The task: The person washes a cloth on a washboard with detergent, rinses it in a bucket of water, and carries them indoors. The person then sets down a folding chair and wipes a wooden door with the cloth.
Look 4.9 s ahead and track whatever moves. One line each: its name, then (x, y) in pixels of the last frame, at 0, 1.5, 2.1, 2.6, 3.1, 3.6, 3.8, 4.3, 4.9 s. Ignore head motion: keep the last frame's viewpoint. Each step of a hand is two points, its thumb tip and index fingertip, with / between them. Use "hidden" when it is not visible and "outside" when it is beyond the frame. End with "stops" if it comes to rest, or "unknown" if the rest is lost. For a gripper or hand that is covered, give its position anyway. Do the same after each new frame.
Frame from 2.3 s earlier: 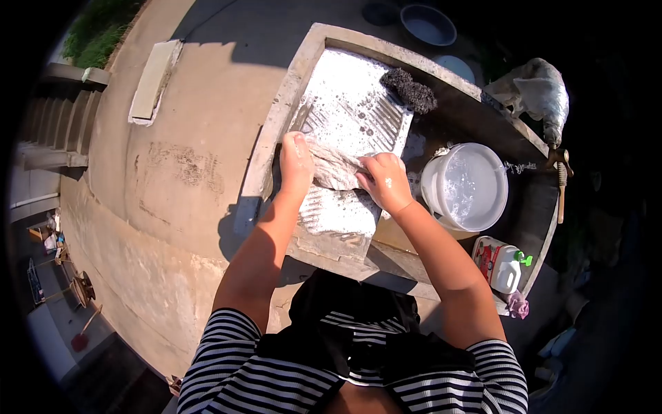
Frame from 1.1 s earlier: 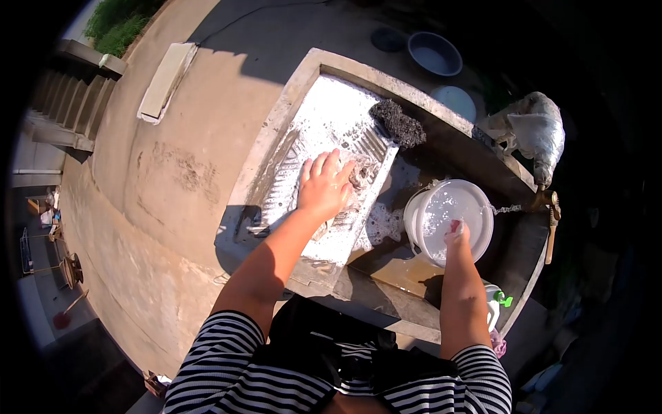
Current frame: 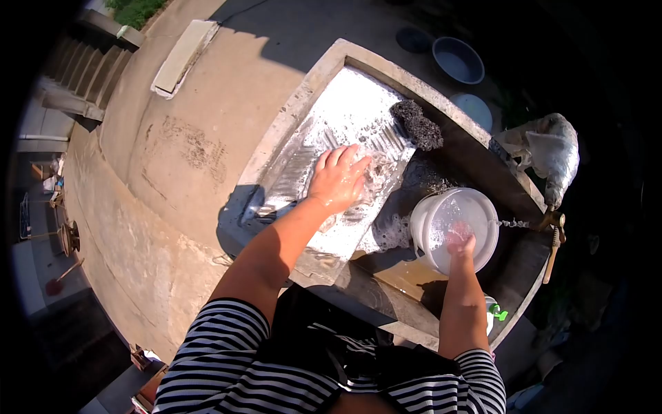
light gray cloth: (372, 173) (341, 189) (335, 208) (342, 195) (340, 187) (339, 186) (329, 228) (331, 211) (336, 186)
left hand: (361, 180)/(367, 160) (337, 182)/(333, 178) (334, 199)/(330, 197) (339, 171)/(338, 167) (340, 156)/(339, 148) (340, 160)/(336, 158) (328, 218)/(326, 209) (330, 202)/(330, 192) (334, 168)/(334, 165)
right hand: (466, 230)/(463, 225) (346, 181)/(349, 164) (338, 198)/(335, 188) (345, 168)/(346, 152) (348, 156)/(349, 144) (349, 157)/(353, 144) (333, 214)/(329, 201) (337, 198)/(331, 185) (347, 161)/(348, 149)

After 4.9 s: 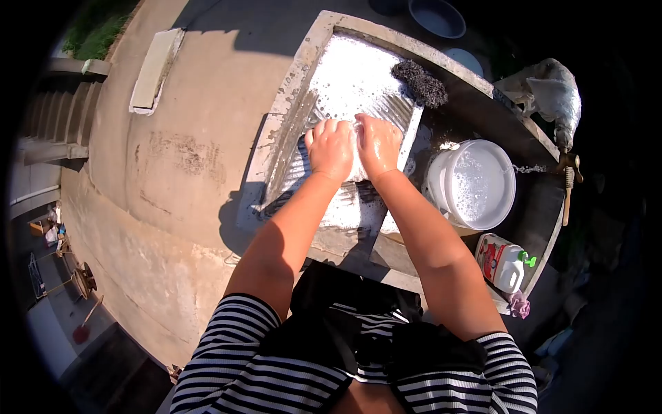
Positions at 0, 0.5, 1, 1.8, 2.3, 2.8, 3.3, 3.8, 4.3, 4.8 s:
light gray cloth: (355, 157) (355, 166) (359, 197) (350, 154) (338, 149) (325, 150) (328, 149) (324, 151) (343, 145) (349, 146)
left hand: (348, 140)/(347, 136) (347, 145)/(347, 136) (325, 209)/(328, 192) (302, 153)/(283, 133) (380, 143)/(373, 123) (377, 145)/(372, 122) (378, 141)/(373, 122) (319, 150)/(321, 146) (333, 125)/(333, 109) (341, 122)/(341, 106)
right hand: (361, 130)/(360, 118) (360, 140)/(355, 131) (388, 189)/(385, 183) (433, 130)/(425, 124) (480, 185)/(476, 184) (435, 129)/(414, 130) (482, 173)/(475, 170) (339, 136)/(339, 131) (343, 125)/(345, 116) (354, 125)/(356, 116)

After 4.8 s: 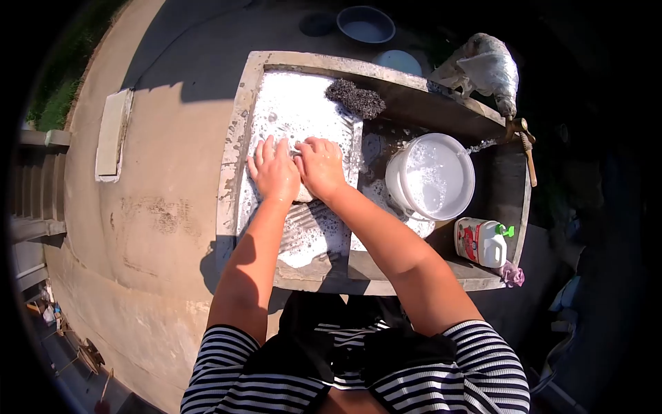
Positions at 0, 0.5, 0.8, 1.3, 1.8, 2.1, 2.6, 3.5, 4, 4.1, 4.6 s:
light gray cloth: (300, 178) (307, 185) (310, 193) (310, 187) (376, 157) (473, 144) (477, 144) (470, 146) (463, 147) stops
white plastic bucket: (431, 177) (431, 177) (433, 179) (435, 220) stops
left hand: (287, 157)/(284, 142) (291, 174)/(291, 162) (293, 192)/(288, 177) (316, 198)/(289, 175) (379, 156)/(355, 135) (477, 141)/(465, 136) (481, 132)/(471, 136) (468, 131)/(472, 131) (436, 135)/(438, 138) (445, 130)/(456, 140) (466, 128)/(471, 133)
right hand: (299, 158)/(299, 149) (441, 205)/(434, 213) (435, 216)/(435, 208) (450, 251)/(449, 235) (492, 214)/(491, 202) (488, 142)/(475, 136) (492, 140)/(482, 141) (488, 148)/(485, 144) (483, 139)/(478, 134) (479, 142)/(474, 139) (471, 134)/(467, 131)

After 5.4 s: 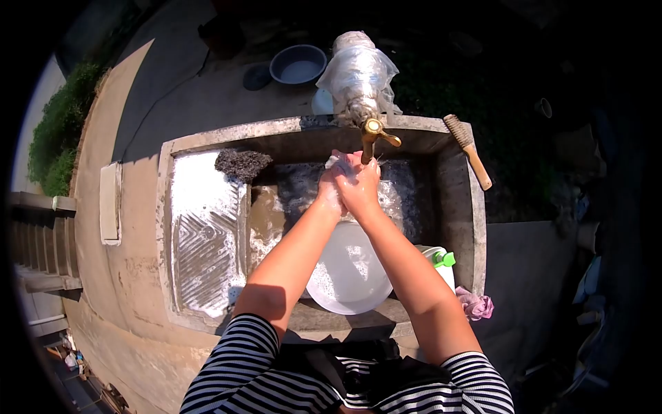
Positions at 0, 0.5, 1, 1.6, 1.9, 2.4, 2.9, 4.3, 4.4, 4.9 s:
light gray cloth: (341, 166) (354, 176) (347, 178) (353, 172) (362, 177) (380, 188) (370, 247) (275, 255) (281, 283) (280, 305)
left hand: (339, 151)/(360, 155) (333, 151)/(345, 153) (328, 155)/(352, 159) (346, 151)/(338, 146) (380, 151)/(397, 125) (382, 158)/(382, 141) (355, 219)/(362, 221) (274, 222)/(278, 207) (293, 256)/(295, 245) (297, 288)/(299, 290)
right hand: (341, 169)/(351, 152) (367, 164)/(359, 159) (355, 181)/(353, 155) (369, 151)/(343, 153) (365, 142)/(344, 141) (394, 178)/(381, 171) (364, 246)/(368, 238) (331, 205)/(333, 196) (343, 213)/(341, 202) (320, 302)/(327, 284)

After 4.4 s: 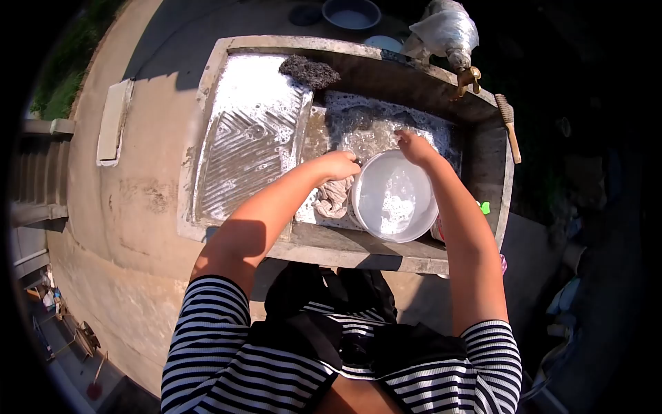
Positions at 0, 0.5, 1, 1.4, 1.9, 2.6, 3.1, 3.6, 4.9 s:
light gray cloth: (334, 196) (326, 220) (353, 215) (321, 209) (214, 306) (243, 360) (251, 376) (266, 409) outside
white plastic bucket: (394, 196) (394, 196) (394, 196) (394, 197) (388, 201) (402, 197) (164, 247) (135, 327) (106, 342)
left hand: (358, 168)/(355, 160) (352, 203)/(350, 207) (359, 187)/(362, 194) (309, 179)/(321, 181) (186, 297)/(192, 286) (229, 365)/(231, 360) (247, 384)/(244, 380) outside outside
right hand: (402, 143)/(399, 134) (376, 219)/(379, 205) (365, 234)/(365, 228) (412, 220)/(416, 229) (406, 211)/(410, 217) (431, 196)/(429, 194) unknown

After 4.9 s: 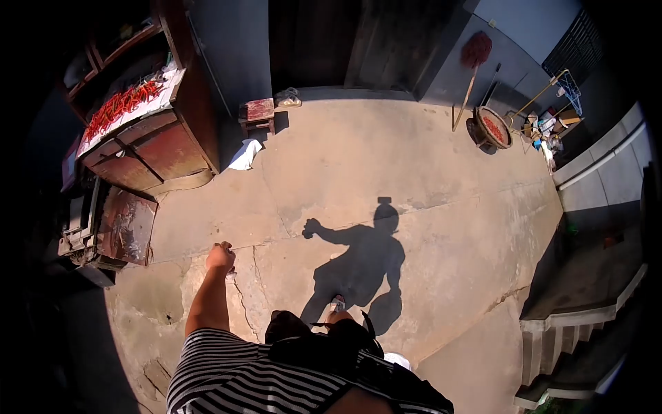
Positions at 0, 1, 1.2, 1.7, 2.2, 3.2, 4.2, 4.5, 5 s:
light gray cloth: (230, 267) (344, 77) (358, 57) (394, 24) (390, 10) (354, 34) (319, 31) (303, 24) (287, 12)
white plastic bucket: (396, 362) (431, 147) (430, 122) (410, 61) (386, 36) (404, 52) (369, 26) (350, 17) (327, 8)
clear plastic strip curtain: (398, 43) (398, 43) (398, 43) (398, 43) outside (378, 44) hidden hidden hidden
left hand: (230, 254)/(228, 248) (347, 70)/(343, 67) (359, 50)/(355, 48) (395, 18)/(393, 16) (386, 6)/(387, 7) (350, 30)/(347, 32) (313, 28)/(314, 31) (297, 21)/(297, 24) (281, 10)/(280, 13)
right hand: (415, 352)/(411, 358) (445, 146)/(444, 144) (443, 122)/(442, 119) (416, 59)/(416, 61) (387, 34)/(389, 34) (407, 50)/(410, 49) (370, 24)/(371, 23) (357, 15)/(358, 14) (331, 6)/(332, 5)

